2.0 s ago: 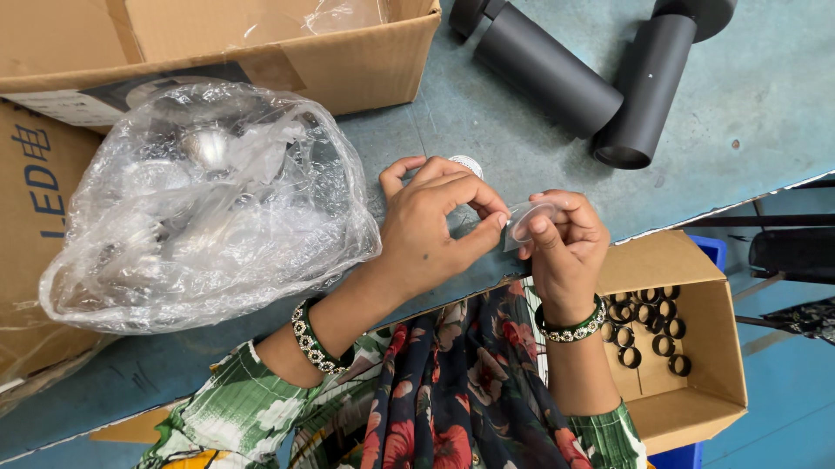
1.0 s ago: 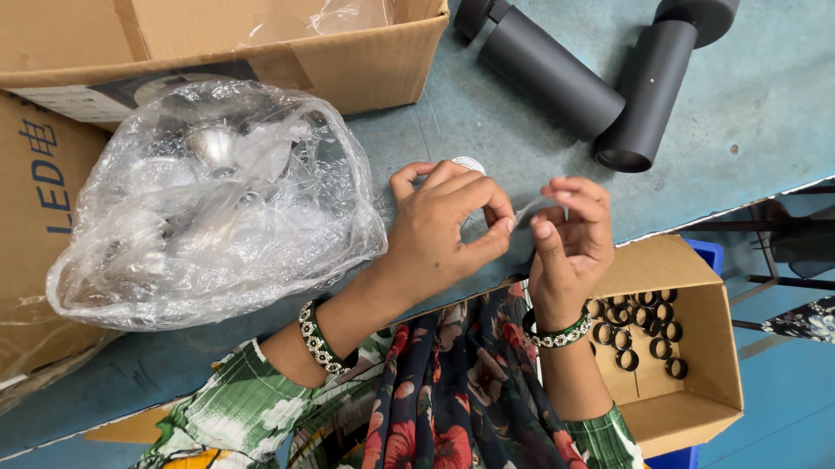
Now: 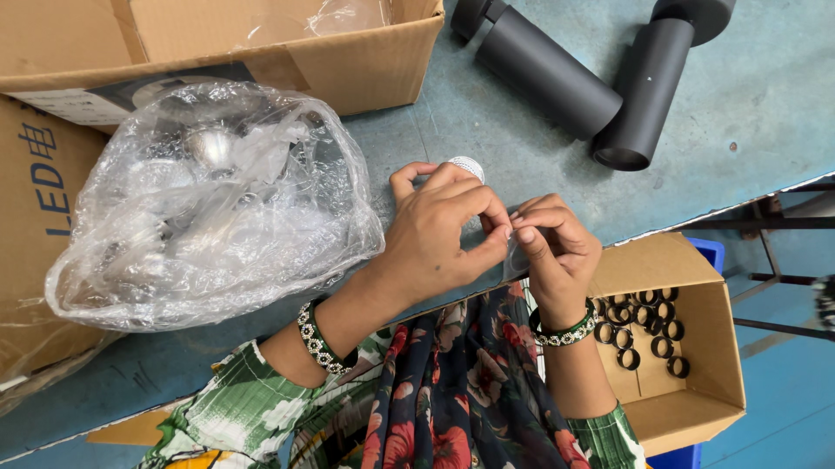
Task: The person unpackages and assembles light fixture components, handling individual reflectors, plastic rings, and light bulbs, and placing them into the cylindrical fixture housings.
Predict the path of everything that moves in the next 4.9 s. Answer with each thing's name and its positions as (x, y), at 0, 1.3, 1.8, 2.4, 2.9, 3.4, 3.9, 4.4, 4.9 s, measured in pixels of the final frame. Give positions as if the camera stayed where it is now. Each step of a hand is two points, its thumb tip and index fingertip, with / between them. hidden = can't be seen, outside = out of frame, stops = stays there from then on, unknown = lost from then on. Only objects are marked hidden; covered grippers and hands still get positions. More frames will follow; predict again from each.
clear round lens disc: (519, 253) (529, 226) (531, 234) (531, 235) (529, 234) (528, 235) (521, 234) (523, 223) (527, 225)
small clear plastic wrapper: (517, 254) (523, 224) (525, 233) (525, 235) (523, 234) (522, 235) (515, 232) (519, 224) (524, 222)
left hand: (507, 234)/(497, 230) (510, 236)/(497, 232) (516, 226)/(504, 215) (516, 236)/(523, 213) (515, 238)/(521, 214) (513, 236)/(520, 215) (508, 225)/(497, 229) (510, 230)/(500, 229) (519, 236)/(510, 229)
right hand: (520, 228)/(520, 227) (521, 223)/(540, 214) (536, 225)/(559, 209) (523, 232)/(539, 218) (520, 229)/(535, 217) (521, 233)/(533, 222) (506, 238)/(516, 230) (514, 233)/(543, 229) (533, 228)/(532, 228)

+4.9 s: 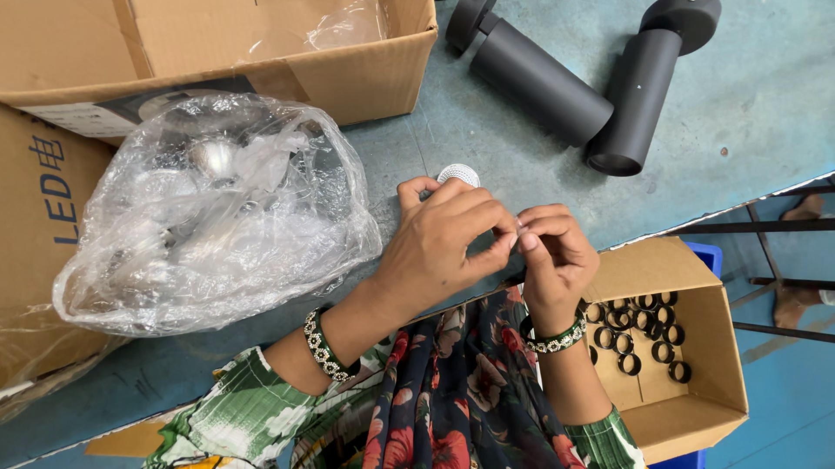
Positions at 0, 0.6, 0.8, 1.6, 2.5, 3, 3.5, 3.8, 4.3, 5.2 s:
clear round lens disc: (521, 231) (552, 216) (556, 217) (532, 225) (520, 221) (582, 208) (582, 205) (584, 212) (587, 214) (514, 241)
small clear plastic wrapper: (518, 228) (521, 214) (509, 214) (500, 228) (500, 243) (519, 234) hidden hidden hidden hidden
faceted reflector cup: (458, 179) (458, 179) (458, 179) (458, 179) (458, 179) (458, 179) (458, 179) (458, 179) (458, 179) (474, 208)
left hand: (513, 242)/(504, 235) (487, 214)/(480, 209) (478, 208)/(472, 202) (497, 227)/(499, 213) (501, 226)/(507, 228) (511, 226)/(514, 228) unknown
right hand: (527, 234)/(526, 233) (591, 221)/(581, 226) (596, 217)/(585, 220) (574, 218)/(564, 225) (504, 246)/(523, 194) (620, 245)/(591, 195) (585, 217)/(583, 181) (585, 225)/(584, 190) (592, 229)/(587, 188) (495, 265)/(511, 213)

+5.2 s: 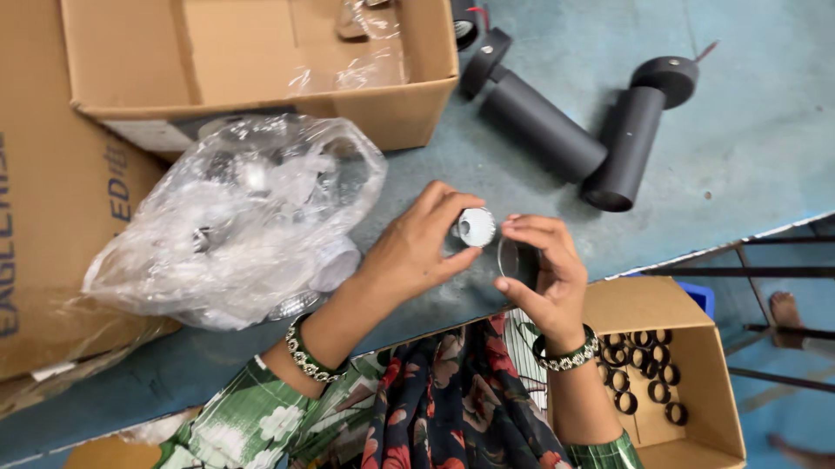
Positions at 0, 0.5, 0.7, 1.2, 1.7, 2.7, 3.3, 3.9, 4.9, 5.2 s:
clear round lens disc: (510, 258) (513, 241) (496, 245) (494, 251) (488, 244) (489, 232) (481, 229) (493, 236) stops
faceted reflector cup: (475, 227) (478, 237) (486, 243) (488, 250) (485, 244) (488, 234) (481, 231) (492, 238) stops
left hand: (475, 252)/(476, 204) (478, 263)/(478, 207) (483, 270)/(492, 225) (482, 268)/(501, 233) (484, 253)/(502, 225) (477, 232)/(489, 204) (475, 230)/(487, 198) (491, 240)/(486, 220) (479, 232)/(490, 207) (472, 233)/(487, 209)
right hand: (493, 280)/(508, 233) (496, 262)/(519, 215) (484, 280)/(500, 224) (477, 281)/(495, 228) (469, 267)/(492, 224) (499, 233)/(497, 214) (495, 231)/(496, 209) (500, 237)/(497, 220) stops

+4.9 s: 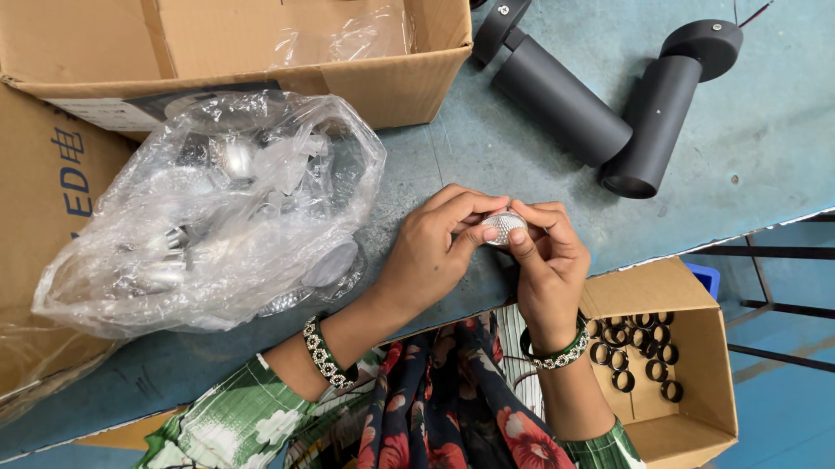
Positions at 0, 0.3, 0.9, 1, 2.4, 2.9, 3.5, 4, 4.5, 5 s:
clear round lens disc: (504, 228) (501, 230) (504, 228) (506, 227) (517, 233) (511, 245) (514, 248) (514, 252) (519, 234) (524, 246)
faceted reflector cup: (502, 229) (499, 231) (503, 229) (505, 228) (516, 234) (510, 246) (513, 249) (513, 254) (519, 235) (522, 249)
left hand: (491, 226)/(505, 199) (483, 226)/(502, 201) (496, 225)/(506, 201) (500, 222)/(507, 200) (505, 234)/(508, 205) (498, 239)/(505, 227) (507, 247)/(508, 234) (509, 252)/(503, 239) (502, 236)/(512, 210) (512, 253)/(520, 235)
right hand: (514, 228)/(513, 206) (515, 227)/(511, 209) (514, 220)/(515, 212) (517, 221)/(517, 209) (530, 232)/(521, 207) (526, 243)/(517, 226) (524, 246)/(520, 233) (518, 248)/(520, 238) (538, 238)/(529, 211) (529, 243)/(523, 226)

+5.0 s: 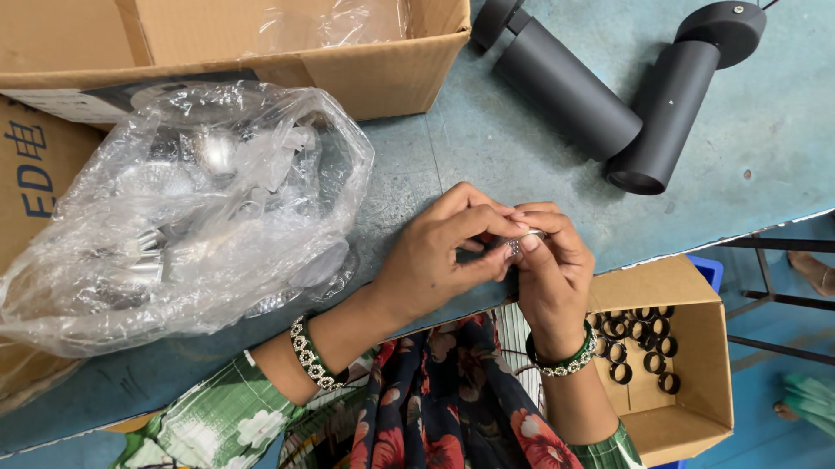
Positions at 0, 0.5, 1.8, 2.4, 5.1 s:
clear round lens disc: (522, 241) (508, 224) (515, 221) (509, 216) hidden
faceted reflector cup: (519, 244) (508, 226) (515, 222) (509, 217) hidden
left hand: (509, 249)/(517, 230) (493, 221)/(503, 205) (491, 229)/(507, 197) (492, 227)/(503, 194) outside/(264, 4)
right hand: (527, 237)/(521, 220) (546, 227)/(516, 198) (528, 235)/(528, 194) (509, 237)/(519, 192) (502, 250)/(489, 229)

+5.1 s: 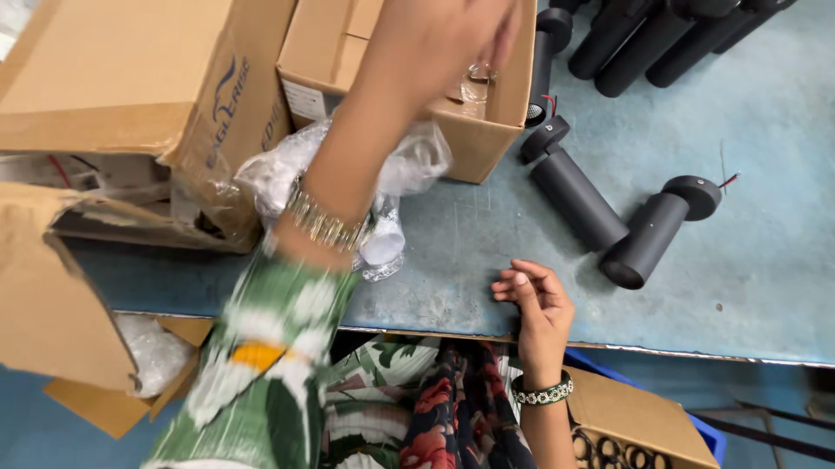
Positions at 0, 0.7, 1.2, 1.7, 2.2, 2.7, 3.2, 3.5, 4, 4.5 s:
clear plastic bag of reflectors: (359, 189) (356, 208) (345, 219) (423, 198) (439, 219) (435, 216) (431, 230) (432, 230) (426, 228) (424, 222)
shiny silver reflector cup: hidden hidden hidden hidden hidden hidden (414, 251) (419, 254) (447, 250) (523, 236)
left hand: (474, 48)/(454, 93) (343, 187)/(346, 169) (344, 270)/(365, 196) (455, 168)/(450, 160) (446, 297)/(473, 245) (383, 271)/(383, 218) (386, 259)/(380, 254) (398, 263)/(383, 257) (378, 260)/(367, 250) (352, 247)/(347, 244)
right hand: (521, 274)/(514, 261) (513, 280)/(509, 266) (513, 279)/(511, 266) (512, 276)/(509, 263) (500, 284)/(556, 241) (441, 265)/(444, 237) (441, 289)/(428, 277) (416, 274)/(418, 236) (446, 270)/(456, 234) (537, 233)/(551, 216)

